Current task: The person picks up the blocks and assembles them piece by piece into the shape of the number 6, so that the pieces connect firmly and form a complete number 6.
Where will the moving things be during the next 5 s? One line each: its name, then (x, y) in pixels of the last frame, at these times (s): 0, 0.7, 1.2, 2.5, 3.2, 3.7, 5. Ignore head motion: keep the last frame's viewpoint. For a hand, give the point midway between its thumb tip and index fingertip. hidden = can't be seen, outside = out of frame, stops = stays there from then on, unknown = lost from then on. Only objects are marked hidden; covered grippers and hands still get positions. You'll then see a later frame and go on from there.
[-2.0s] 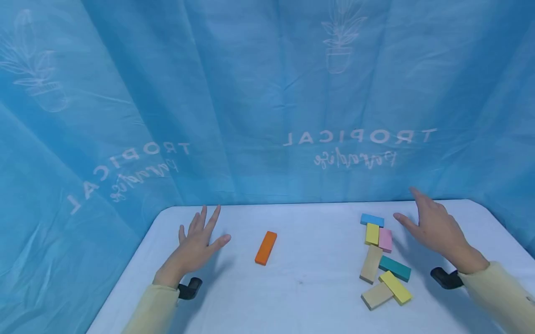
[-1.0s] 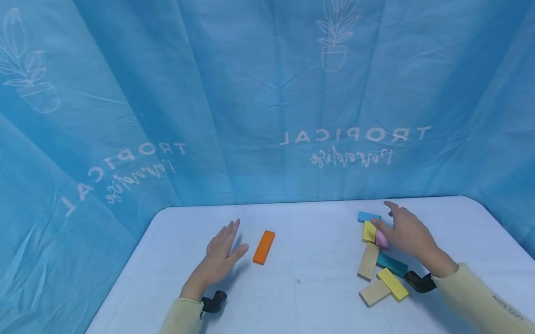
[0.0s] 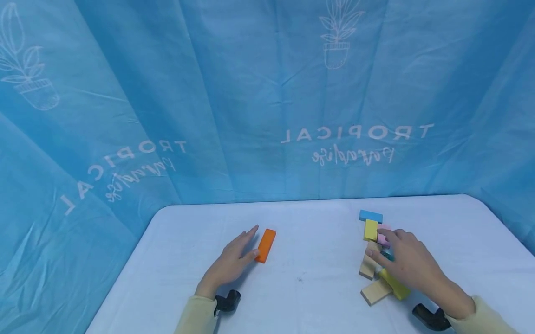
plain wooden block: (369, 263) (370, 259) (370, 258) (368, 255) (356, 241) (347, 233) (311, 220)
right hand: (366, 242) (360, 258) (361, 259) (360, 253) (346, 240) (336, 232) (302, 219)

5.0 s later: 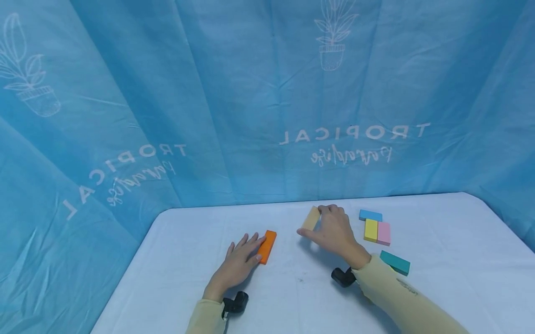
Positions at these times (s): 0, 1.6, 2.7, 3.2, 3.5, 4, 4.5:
plain wooden block: (311, 220) (289, 215) (281, 217) stops
right hand: (302, 220) (282, 214) (275, 217) (275, 218) (277, 218) (277, 212) (288, 208)

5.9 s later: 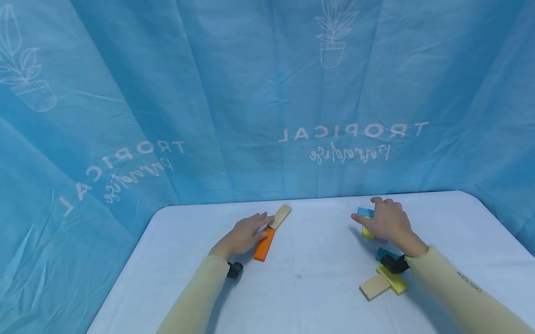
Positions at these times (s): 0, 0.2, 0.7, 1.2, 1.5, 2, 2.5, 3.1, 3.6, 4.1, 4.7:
light blue block: (366, 212) (366, 212) (365, 212) (364, 211) (363, 210) (359, 208) (344, 214) (333, 221) (319, 232) (305, 244) (292, 254)
right hand: (356, 208) (360, 211) (359, 217) (358, 217) (358, 216) (352, 211) (338, 213) (326, 220) (311, 232) (296, 244) (284, 253)

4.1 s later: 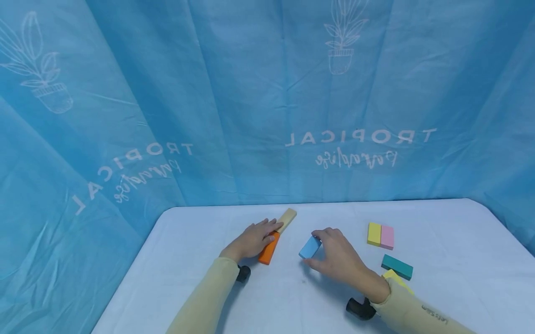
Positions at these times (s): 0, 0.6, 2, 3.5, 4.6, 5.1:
light blue block: (310, 248) (297, 257) (270, 278) (265, 279) stops
right hand: (301, 247) (289, 257) (262, 277) (259, 281) (259, 277) (266, 275)

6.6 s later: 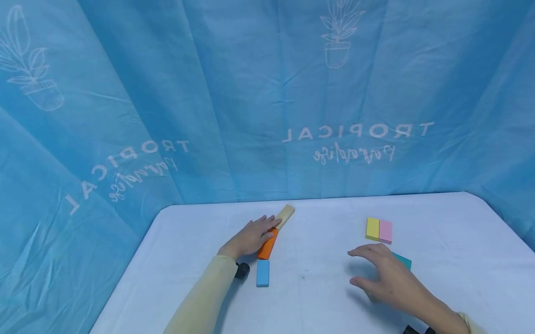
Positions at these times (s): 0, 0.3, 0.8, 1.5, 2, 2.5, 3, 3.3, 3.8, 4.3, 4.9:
plain wooden block: (379, 287) (379, 287) (379, 287) (374, 287) (368, 286) (361, 284) (361, 283) (359, 283) (346, 284) (332, 285) (313, 290)
right hand: (341, 266) (353, 273) (366, 284) (362, 290) (358, 288) (352, 287) (349, 285) (347, 284) (335, 285) (320, 287) (302, 290)

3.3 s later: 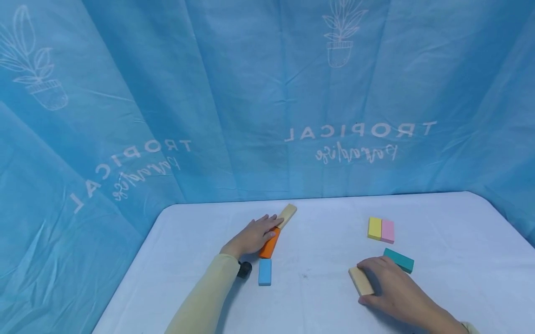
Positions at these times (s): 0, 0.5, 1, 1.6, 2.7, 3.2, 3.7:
plain wooden block: (361, 282) (348, 283) (334, 284) (315, 289) (286, 299) (280, 298) (276, 300)
right hand: (349, 283) (337, 284) (322, 286) (304, 289) (275, 300) (269, 300) (265, 301)

